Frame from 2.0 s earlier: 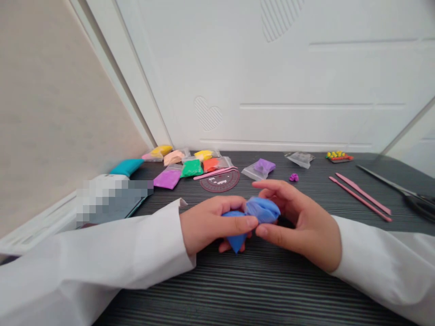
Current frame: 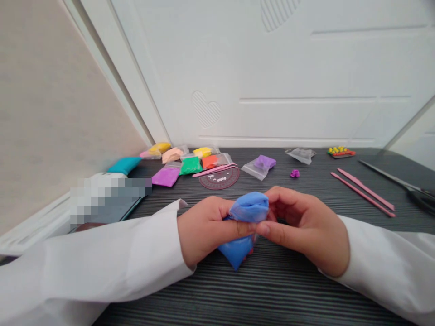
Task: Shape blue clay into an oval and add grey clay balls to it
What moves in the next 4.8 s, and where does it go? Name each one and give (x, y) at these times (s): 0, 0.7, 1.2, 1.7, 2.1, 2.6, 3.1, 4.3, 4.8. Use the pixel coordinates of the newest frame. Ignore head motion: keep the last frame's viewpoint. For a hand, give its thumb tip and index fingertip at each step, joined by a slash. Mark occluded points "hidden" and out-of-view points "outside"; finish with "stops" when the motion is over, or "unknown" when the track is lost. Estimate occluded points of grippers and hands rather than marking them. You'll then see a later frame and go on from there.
blue clay lump: (251, 206) (276, 213) (271, 209) (264, 213) (266, 205) (264, 212) (269, 235) (270, 204) (295, 193)
clear zip bag of blue clay: (239, 241) (248, 228) (244, 214) (249, 216) (243, 212) (240, 214) (250, 235) (242, 208) (239, 200)
left hand: (265, 227)/(258, 239) (265, 254)/(256, 222) (249, 223)/(249, 200) (241, 222)/(244, 224) (237, 219)/(244, 209) (245, 223)/(245, 213) (247, 236)/(251, 240) (236, 217)/(244, 200) (233, 209)/(237, 189)
right hand: (253, 231)/(254, 214) (259, 224)/(263, 212) (255, 219)/(263, 207) (252, 226)/(256, 213) (258, 210)/(260, 205) (266, 223)/(255, 197) (260, 262)/(246, 223) (259, 213)/(259, 206) unknown

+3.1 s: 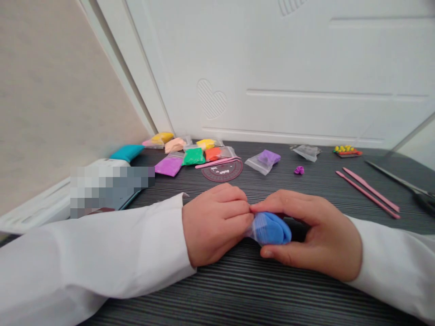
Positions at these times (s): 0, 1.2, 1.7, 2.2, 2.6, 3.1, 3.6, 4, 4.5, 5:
blue clay lump: (273, 229) (275, 198) (302, 189) (340, 175) (270, 242) (273, 251) (274, 246) stops
clear zip bag of blue clay: (254, 227) (246, 201) (241, 194) (233, 179) (229, 177) (230, 178) (231, 181) (243, 194) (241, 193) (238, 179)
left hand: (250, 228)/(253, 233) (239, 210)/(247, 194) (236, 202)/(240, 182) (237, 192)/(236, 172) (237, 189)/(236, 172) (238, 188)/(236, 174) (239, 192)/(239, 171) (236, 204)/(242, 189) (242, 207)/(244, 195) (256, 200)/(243, 180)
right hand: (263, 255)/(251, 215) (264, 207)/(264, 200) unknown

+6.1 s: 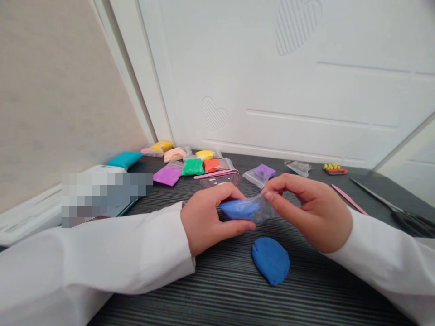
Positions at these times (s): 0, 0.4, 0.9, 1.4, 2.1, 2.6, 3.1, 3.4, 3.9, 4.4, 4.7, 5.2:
blue clay lump: (271, 260) (271, 260) (271, 260) (271, 260) (271, 244) outside (386, 121) (311, 213) (276, 242) (256, 222) (250, 216) (258, 217)
clear zip bag of blue clay: (245, 208) (241, 201) (239, 227) (240, 217) (181, 183) (152, 166) stops
left hand: (255, 226)/(244, 208) (254, 219)/(238, 204) (246, 203)/(247, 205) (240, 197)/(242, 202) (168, 162)/(167, 157) (138, 52)/(134, 64) (224, 90)/(227, 99) (273, 208)/(287, 218) (291, 267)/(292, 228) (275, 231)/(264, 234) (266, 214)/(258, 228) (261, 236)/(275, 216)
right hand: (270, 195)/(265, 199) (268, 196)/(265, 197) (257, 211)/(249, 206) (262, 203)/(256, 202) (260, 254)/(247, 238) (397, 71)/(404, 49) (403, 65)/(349, 131) (293, 176)/(272, 179) (246, 264)/(258, 188) (252, 263)/(260, 185) (257, 258)/(266, 186) (258, 231)/(255, 199)

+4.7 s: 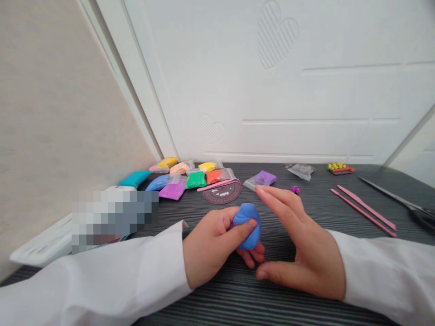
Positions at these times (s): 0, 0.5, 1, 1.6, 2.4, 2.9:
blue clay lump: (247, 226) (255, 227) (258, 222) (255, 213) (255, 218) (252, 224)
left hand: (263, 223)/(258, 237) (260, 246)/(273, 224) (271, 236)/(274, 236) (261, 216)/(267, 213) (259, 226)/(266, 228) (272, 240)/(268, 224)
right hand: (258, 269)/(259, 195) (258, 241)/(252, 209) (263, 217)/(262, 214) (264, 208)/(272, 200) (261, 226)/(259, 211) (263, 235)/(264, 229)

